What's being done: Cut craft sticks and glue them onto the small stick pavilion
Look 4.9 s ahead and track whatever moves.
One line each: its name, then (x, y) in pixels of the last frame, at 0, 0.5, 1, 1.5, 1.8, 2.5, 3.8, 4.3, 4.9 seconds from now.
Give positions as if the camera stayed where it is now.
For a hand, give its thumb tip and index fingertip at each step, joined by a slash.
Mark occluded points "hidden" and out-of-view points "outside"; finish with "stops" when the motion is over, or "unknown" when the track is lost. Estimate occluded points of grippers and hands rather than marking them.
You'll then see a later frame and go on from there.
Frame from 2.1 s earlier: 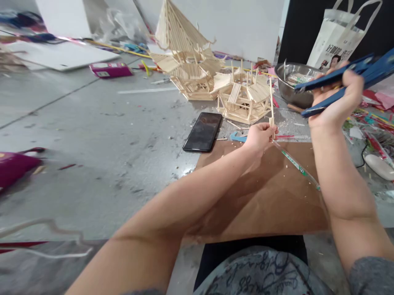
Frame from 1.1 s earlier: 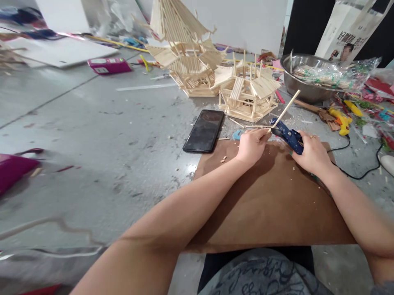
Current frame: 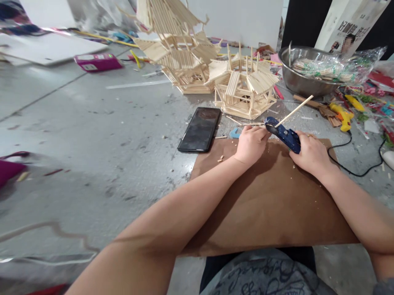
long wooden stick: (293, 112) (293, 112) (292, 111) (291, 112) (290, 112) (291, 112) (298, 119) (299, 122) (299, 126)
left hand: (270, 132)/(268, 139) (270, 133)/(270, 138) (271, 133)/(270, 138) (271, 134)/(269, 139) (270, 134)/(268, 141) (271, 134)/(270, 137) (269, 136)/(271, 140) (272, 135)/(274, 137) (271, 136)/(276, 136)

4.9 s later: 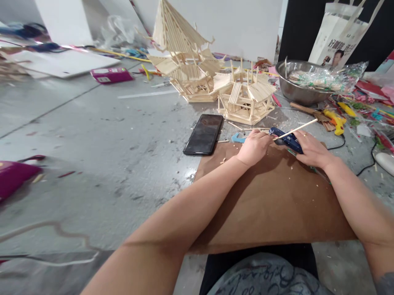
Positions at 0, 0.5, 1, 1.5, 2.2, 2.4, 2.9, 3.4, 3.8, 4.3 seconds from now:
long wooden stick: (295, 129) (296, 132) (295, 133) (291, 128) (290, 133) (290, 139) (291, 146) stops
left hand: (270, 140)/(274, 140) (271, 139)/(273, 139) (271, 140)/(271, 140) (270, 141)/(270, 147) (283, 154)/(280, 159) (284, 159)/(281, 162) (285, 163)/(281, 165) stops
right hand: (297, 153)/(288, 134) (296, 154)/(288, 133) (297, 154)/(287, 131) (297, 153)/(288, 131) (291, 144)/(290, 127) (289, 148)/(281, 141) (288, 149)/(285, 149) (285, 152)/(289, 151) stops

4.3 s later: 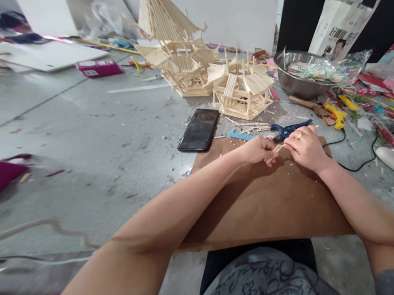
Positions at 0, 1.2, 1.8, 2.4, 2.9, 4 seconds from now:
long wooden stick: (289, 142) (286, 157) (287, 157) (285, 145) (284, 150) (285, 138)
short wooden stick pieces: (274, 153) (271, 168) (275, 165) (271, 146) (276, 152) (278, 150)
left hand: (282, 157)/(278, 161) (281, 172)/(274, 177) (284, 171)/(276, 176) (279, 145)/(278, 151) (279, 158)/(278, 162) (281, 153)/(278, 155)
right hand: (284, 146)/(287, 147) (281, 160)/(283, 162) (285, 160)/(286, 162) (286, 146)/(278, 137) (279, 154)/(279, 125) (282, 143)/(277, 145)

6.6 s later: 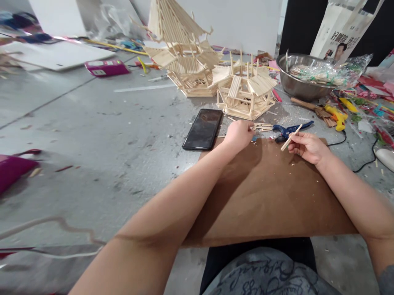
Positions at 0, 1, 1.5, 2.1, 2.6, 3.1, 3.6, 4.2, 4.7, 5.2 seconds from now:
blue ratchet cutter: (288, 131) (288, 131) (288, 131) (288, 131) (291, 133) (298, 118) (300, 125) (304, 127) (290, 134) (288, 135)
long wooden stick: (291, 138) (275, 136) (272, 131) (281, 143) (276, 136) (275, 131) (270, 122) (273, 125) (277, 129) (274, 133)
left hand: (254, 132)/(254, 134) (287, 147)/(283, 146) (282, 137)/(278, 139) (279, 144)/(280, 142) (269, 135)/(270, 136) (270, 135)/(273, 136) (267, 128)/(267, 134) (268, 129)/(269, 130) (272, 133)/(273, 132) (273, 134)/(274, 133)
right hand: (289, 138)/(290, 138) (287, 136)/(285, 139) (283, 142)/(285, 148) (287, 146)/(291, 153) (293, 140)/(299, 139) (302, 127)/(303, 126) (291, 140)/(292, 137) (296, 140)/(297, 125) (290, 147)/(290, 131) (288, 148)/(288, 137)

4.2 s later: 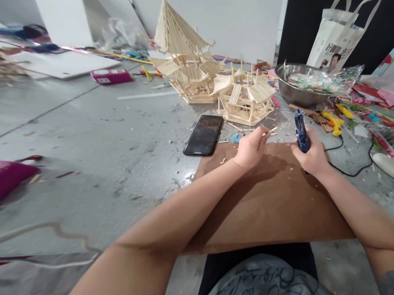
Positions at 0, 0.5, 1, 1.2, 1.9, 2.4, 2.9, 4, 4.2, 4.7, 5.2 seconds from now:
blue ratchet cutter: (302, 133) (288, 139) (287, 140) (286, 141) (286, 141) (292, 134) (288, 139) stops
long wooden stick: (272, 131) (275, 135) (273, 138) (272, 139) (271, 141) (275, 138) stops
left hand: (267, 135)/(268, 136) (271, 139)/(272, 138) (272, 140)/(272, 139) (271, 140)/(272, 140) (271, 141)/(271, 141) (272, 141)/(271, 142) stops
right hand: (294, 145)/(295, 130) (289, 152)/(288, 137) (286, 153)/(287, 142) (286, 154)/(287, 143) (290, 154)/(290, 146) (292, 147)/(293, 145) (290, 151)/(290, 136) stops

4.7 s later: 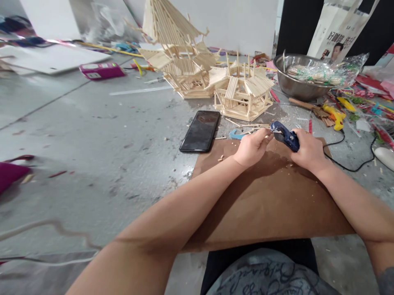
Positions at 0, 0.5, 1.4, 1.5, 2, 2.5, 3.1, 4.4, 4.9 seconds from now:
blue ratchet cutter: (286, 136) (286, 136) (286, 136) (287, 136) (286, 137) (286, 137) (286, 137) (295, 131) (295, 131)
long wooden stick: (275, 133) (275, 132) (275, 132) (275, 133) (275, 133) (274, 133) (270, 136) (282, 143) (282, 148)
left hand: (271, 136)/(270, 140) (271, 137)/(270, 141) (272, 136)/(270, 141) (272, 136)/(270, 141) (271, 137)/(271, 141) (272, 137)/(270, 142) (272, 137)/(269, 142) (287, 149)/(282, 157) (279, 158)/(289, 144)
right hand: (289, 147)/(290, 133) (288, 148)/(290, 133) (289, 148)/(291, 133) (288, 147)/(290, 133) (289, 148)/(290, 133) (288, 147)/(290, 135) (289, 148)/(290, 138) (282, 143)/(277, 144) (280, 150)/(278, 150)

